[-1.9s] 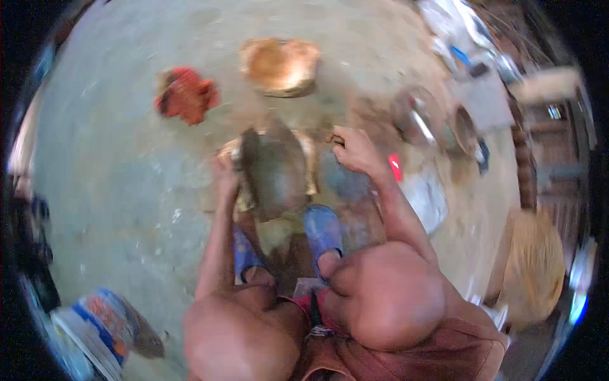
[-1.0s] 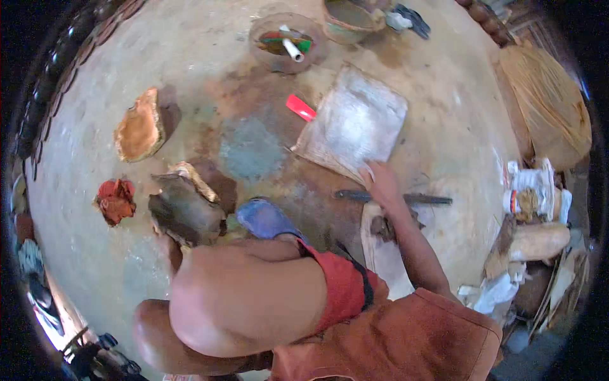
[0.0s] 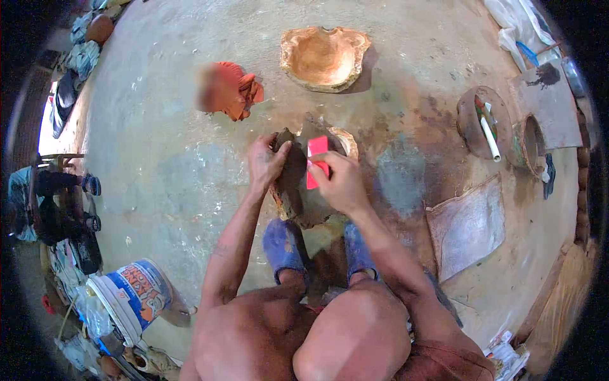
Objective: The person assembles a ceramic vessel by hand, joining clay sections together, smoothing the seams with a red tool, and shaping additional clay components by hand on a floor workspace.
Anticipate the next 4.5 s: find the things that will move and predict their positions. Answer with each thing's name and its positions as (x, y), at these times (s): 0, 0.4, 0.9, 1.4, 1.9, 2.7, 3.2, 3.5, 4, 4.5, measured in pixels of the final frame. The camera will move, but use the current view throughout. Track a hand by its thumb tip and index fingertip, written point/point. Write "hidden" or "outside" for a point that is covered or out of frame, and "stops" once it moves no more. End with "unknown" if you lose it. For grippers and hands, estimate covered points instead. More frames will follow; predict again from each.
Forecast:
red plastic scraper: (317, 160) (302, 138) (301, 142) (295, 173) (301, 199) (433, 196) (438, 316) (447, 265) (346, 137) (327, 148)
clay-lined plaster mold half: (312, 176) (318, 174) (319, 173) (317, 176) (318, 173) (301, 171) (305, 167) (317, 173) (318, 181) (316, 181)
flat clay offcut strip: (285, 162) (287, 148) (286, 151) (279, 156) (271, 160) (452, 168) hidden hidden hidden hidden
left hand: (289, 145)/(279, 137) (292, 145)/(282, 138) (290, 144)/(281, 138) (279, 142)/(275, 138) (266, 139)/(267, 136) (249, 137)/(249, 130) (272, 201)/(268, 185) (294, 210)/(296, 216) (295, 168)/(280, 151) (296, 163)/(289, 155)
right hand: (315, 168)/(313, 159) (306, 144)/(311, 140) (307, 146)/(307, 145) (299, 172)/(298, 171) (306, 199)/(306, 195) (440, 202)/(442, 196) (438, 318)/(441, 316) (449, 267)/(452, 264) (350, 140)/(350, 143) (333, 151)/(331, 153)

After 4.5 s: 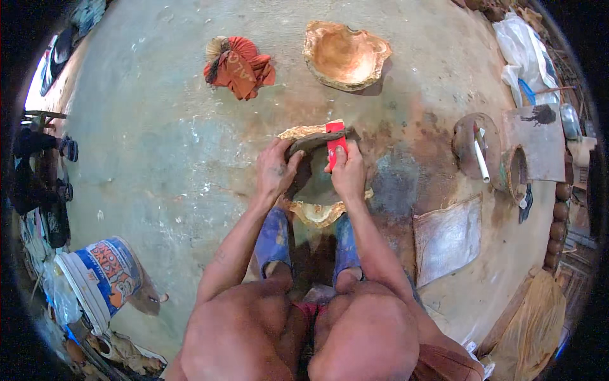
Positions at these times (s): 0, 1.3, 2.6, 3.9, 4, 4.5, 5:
red plastic scraper: (336, 143) (333, 173) (302, 172) (314, 187) (320, 187) (394, 185) (414, 206)
clay-lined plaster mold half: (317, 174) (384, 224) stops
clay strip rolled into a coil: (316, 140) (319, 137) (279, 167) (302, 193) (302, 192) (290, 209) (354, 218)
left hand: (300, 153)/(293, 144) (296, 158)/(305, 165) (272, 143)/(283, 141) (312, 191)/(315, 186) (315, 193)/(317, 189) (304, 223)/(306, 214) (349, 220)/(354, 220)
right hand: (339, 148)/(336, 149) (339, 179)/(337, 166) (319, 176)/(319, 172) (316, 189)/(318, 185) (324, 186)/(329, 184) (404, 193)/(408, 181) (348, 247)/(354, 203)

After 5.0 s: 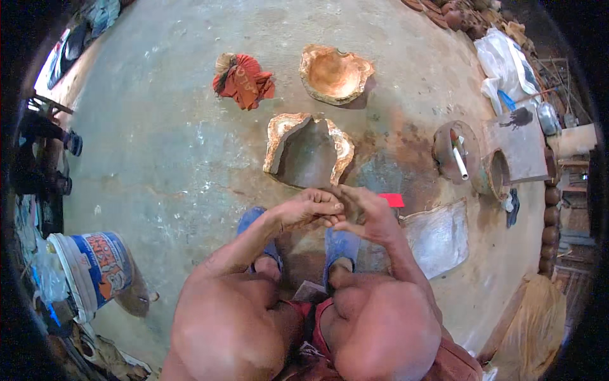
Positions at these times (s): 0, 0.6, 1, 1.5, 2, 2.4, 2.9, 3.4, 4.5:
clay strip rolled into a coil: (341, 205) (342, 173) (360, 156) (402, 159) (386, 148) (397, 143) (393, 118) (352, 116) (362, 164)
short clay coil: hidden hidden hidden hidden hidden hidden hidden (373, 143) (417, 166)
left hand: (336, 206)/(341, 209) (333, 133)/(352, 132) (343, 109)/(352, 73) (394, 185)/(413, 79) (372, 94)/(400, 62) (364, 93)/(394, 81) (374, 94)/(397, 77) (378, 104)/(372, 71) (367, 125)/(377, 139)
right hand: (337, 232)/(340, 189) (325, 193)/(352, 150) (369, 162)/(383, 110) (418, 135)/(412, 88) (414, 165)/(425, 79) (425, 127)/(424, 84) (419, 96)/(437, 75) (355, 144)/(366, 123) (421, 165)/(416, 164)

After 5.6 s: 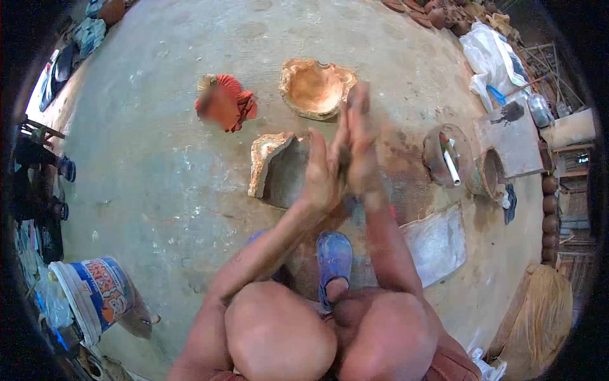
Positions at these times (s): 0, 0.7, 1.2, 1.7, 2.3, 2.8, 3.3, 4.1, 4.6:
clay strip rolled into a coil: (344, 160) (311, 157) (290, 150) (284, 123) (254, 138) (257, 141) (258, 143) (266, 147) (263, 154)
left hand: (303, 127)/(349, 109) (280, 122)/(301, 106) (256, 124)/(297, 95) (253, 114)/(272, 92) (280, 168)/(249, 145) (273, 160)/(262, 149) (268, 154)/(265, 145) (269, 143)/(271, 145) (270, 151)/(264, 154)
right hand: (324, 166)/(342, 104) (405, 159)/(409, 103) (294, 149)/(321, 97) (288, 139)/(293, 123) (257, 140)/(256, 127) (256, 140)/(254, 130) (265, 135)/(265, 131) (279, 152)/(283, 146) (272, 157)/(277, 150)

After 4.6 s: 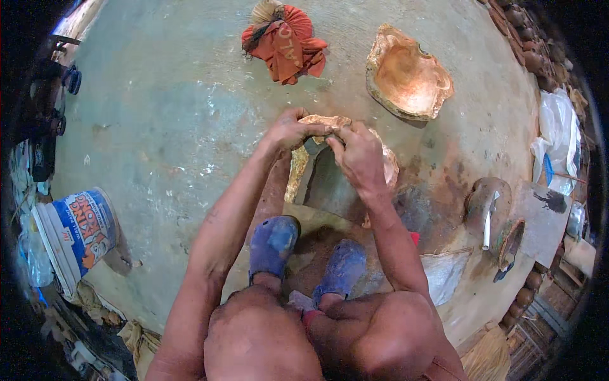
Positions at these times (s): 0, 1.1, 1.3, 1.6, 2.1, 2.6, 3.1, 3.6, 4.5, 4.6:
clay strip rolled into a coil: (322, 136) hidden hidden hidden (288, 171) stops
short clay coil: hidden (399, 208) (399, 207) (423, 204) (396, 229) (345, 190) (394, 256) (401, 264) (419, 288) (431, 266)
left hand: (328, 128)/(317, 126) (308, 145)/(297, 143) (293, 153)/(281, 160) (335, 142)/(333, 115) (403, 177)/(396, 185) (336, 130)/(339, 181) (416, 246)/(433, 184) (401, 293)/(460, 179) (419, 206)/(450, 167) (428, 213)/(453, 173)
right hand: (330, 141)/(338, 134) (430, 207)/(433, 203) (394, 210)/(403, 205) (411, 198)/(425, 187) (381, 220)/(396, 208) (411, 307)/(414, 303) (422, 323)/(427, 317) (429, 292)/(475, 207) (431, 330)/(488, 242) (488, 266)/(505, 198)

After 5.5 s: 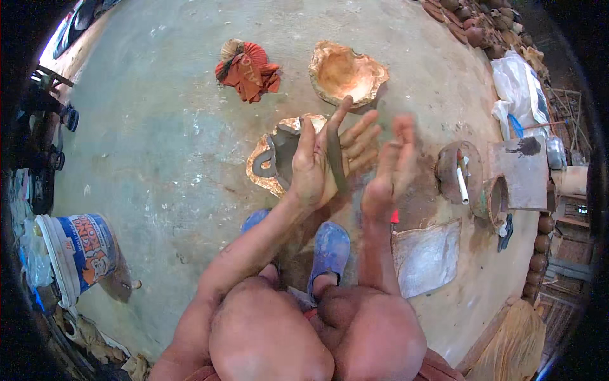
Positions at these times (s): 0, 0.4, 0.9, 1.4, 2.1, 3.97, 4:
clay-lined plaster mold half: (290, 157) (290, 157) (301, 164) stops
short clay coil: (336, 160) (344, 110) (317, 118) (321, 120) (321, 128) hidden hidden
left hand: (296, 113)/(354, 103) (287, 86)/(287, 73) (308, 141)/(316, 120) (312, 136)/(314, 128) (316, 122)/(318, 122) (311, 141)/(307, 124) (313, 142)/(308, 123)
right hand: (393, 138)/(414, 118) (344, 109)/(353, 101) (315, 114)/(324, 107) (328, 115)/(332, 110) (324, 134)/(335, 136) (346, 138)/(349, 139) (349, 140)/(352, 140)

